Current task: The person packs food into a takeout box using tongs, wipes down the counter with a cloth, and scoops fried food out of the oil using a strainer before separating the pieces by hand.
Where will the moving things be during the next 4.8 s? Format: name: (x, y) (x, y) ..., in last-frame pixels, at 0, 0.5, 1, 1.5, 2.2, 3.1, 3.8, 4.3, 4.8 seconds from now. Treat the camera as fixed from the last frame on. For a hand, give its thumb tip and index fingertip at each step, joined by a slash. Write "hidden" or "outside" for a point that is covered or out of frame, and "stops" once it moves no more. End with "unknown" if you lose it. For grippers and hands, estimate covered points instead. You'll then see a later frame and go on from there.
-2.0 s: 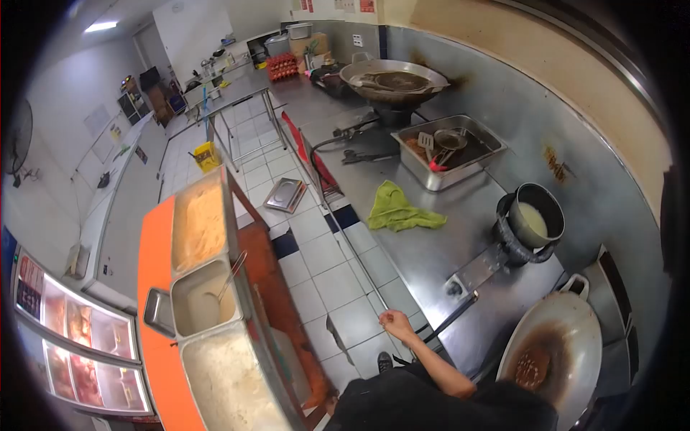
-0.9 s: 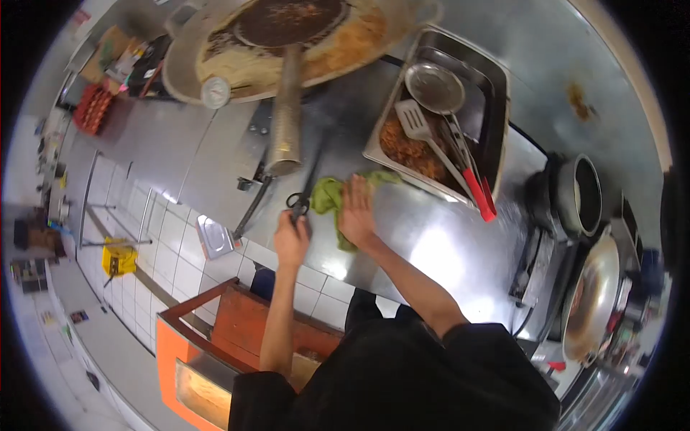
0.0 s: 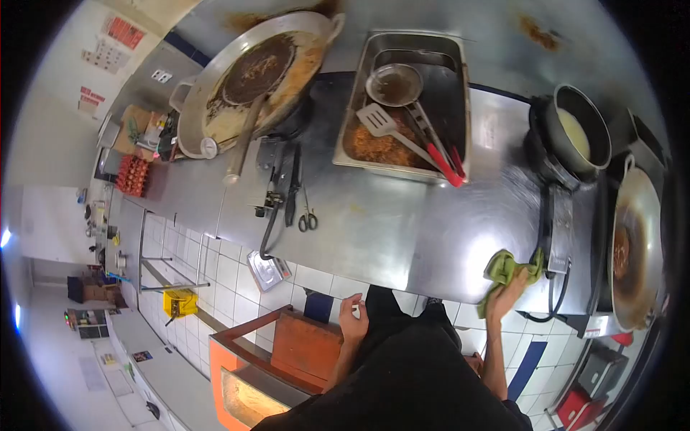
green cloth: (507, 276) (318, 186) (352, 203) (506, 225) (321, 282) (203, 260) (159, 230) (118, 161) (117, 171)
left hand: (362, 303)/(358, 294) (291, 218)/(288, 207) (290, 239)/(291, 229) (351, 262)/(352, 255) (284, 283)/(291, 280) (177, 272)/(180, 267) (133, 234)/(135, 229) (98, 182)/(97, 180) (138, 218)/(141, 217)
right hand: (508, 283)/(519, 268) (314, 204)/(308, 192) (355, 211)/(351, 194) (496, 236)/(501, 219) (297, 268)/(296, 277) (161, 261)/(165, 262) (127, 221)/(131, 221) (150, 198)/(153, 195) (155, 208)/(159, 206)

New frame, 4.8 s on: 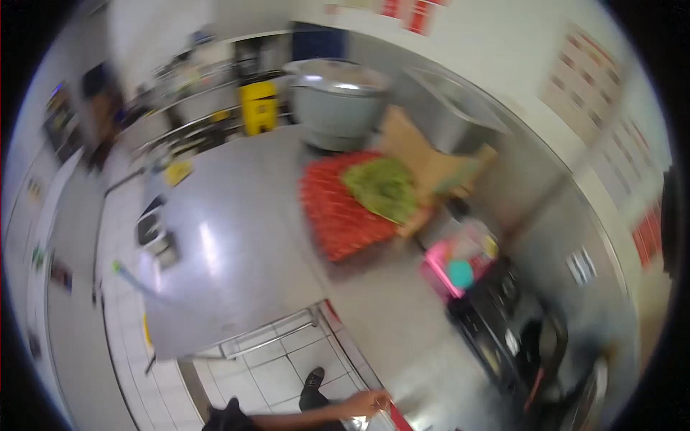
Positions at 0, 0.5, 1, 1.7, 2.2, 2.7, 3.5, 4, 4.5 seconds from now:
left hand: (390, 405)/(392, 401) outside unknown
right hand: outside/(452, 430) outside unknown

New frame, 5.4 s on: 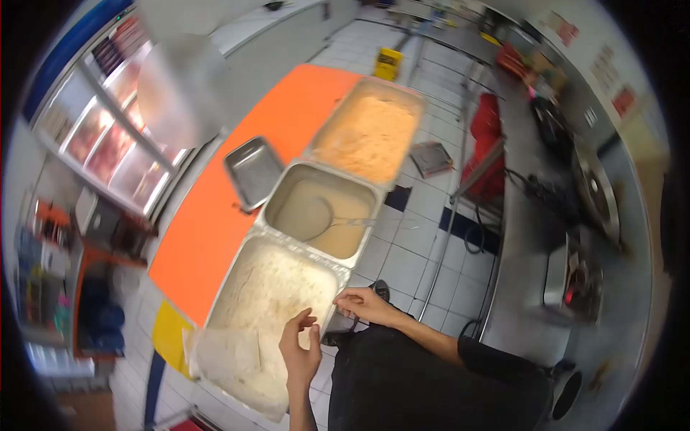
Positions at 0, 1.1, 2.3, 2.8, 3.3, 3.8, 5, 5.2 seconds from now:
large long-handled mesh strainer: (598, 194) (598, 194) (601, 185) (599, 179) (599, 184) (600, 179) (601, 189) (601, 187)
left hand: (314, 326)/(309, 312) (496, 204)/(491, 203) (443, 178)/(440, 177) (447, 177)/(443, 177) (446, 175)/(440, 176) (448, 178)/(441, 178) (469, 181)/(464, 181) (466, 179)/(461, 179)
right hand: (338, 302)/(334, 304) (592, 208)/(582, 199) (591, 168)/(589, 165) (589, 158)/(587, 154) (592, 167)/(589, 164) stops

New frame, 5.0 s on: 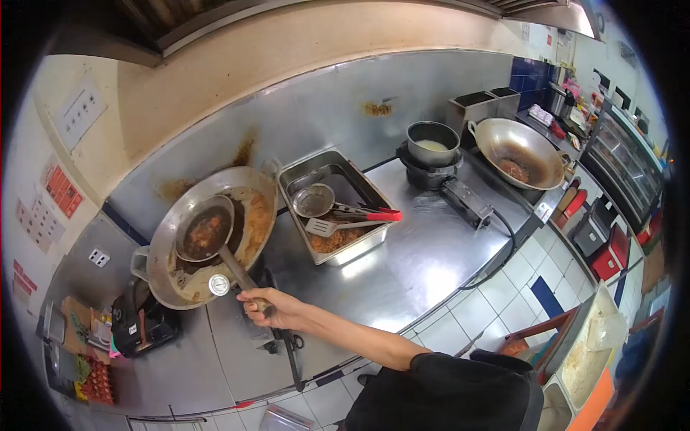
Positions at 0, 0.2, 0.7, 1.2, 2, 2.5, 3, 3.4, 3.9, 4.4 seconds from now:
large long-handled mesh strainer: (206, 230) (202, 234) (186, 248) (174, 269) (167, 281) (167, 285) (166, 283) (167, 278) (166, 273) (165, 264)
left hand: (337, 407)/(339, 410) (340, 411)/(342, 413) (343, 422)/(346, 424) (353, 422)/(354, 425) (350, 421)/(352, 422) (353, 423)/(355, 423) (351, 423)/(352, 423) (351, 423)/(352, 424) (355, 423)/(355, 424) (356, 419)/(356, 421)

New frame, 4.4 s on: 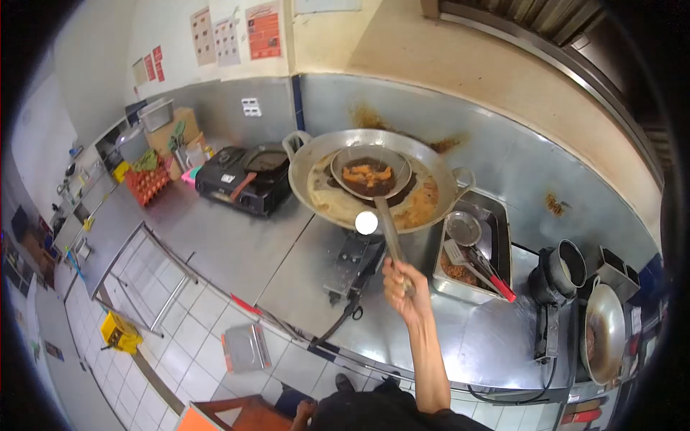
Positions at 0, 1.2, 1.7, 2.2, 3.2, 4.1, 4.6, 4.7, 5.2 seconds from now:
large long-handled mesh strainer: (371, 172) (543, 168) (521, 212) (499, 225) (511, 233) (508, 232) (504, 232) stops
black kitchen knife: (370, 270) (383, 261) (391, 260) (483, 254) (489, 233) (502, 233) stops
left hand: (317, 401)/(313, 402) (377, 283)/(371, 281) (387, 280)/(378, 277) (471, 276)/(471, 262) (489, 237)/(485, 233) (497, 236)/(494, 232) (496, 239)/(491, 236) (494, 237)/(490, 235) (490, 239)/(484, 239)
right hand: (402, 261)/(391, 261) (553, 304)/(544, 297) (524, 327)/(517, 323) (494, 345)/(488, 343) (492, 348)/(488, 341) (496, 351)/(491, 346) stops

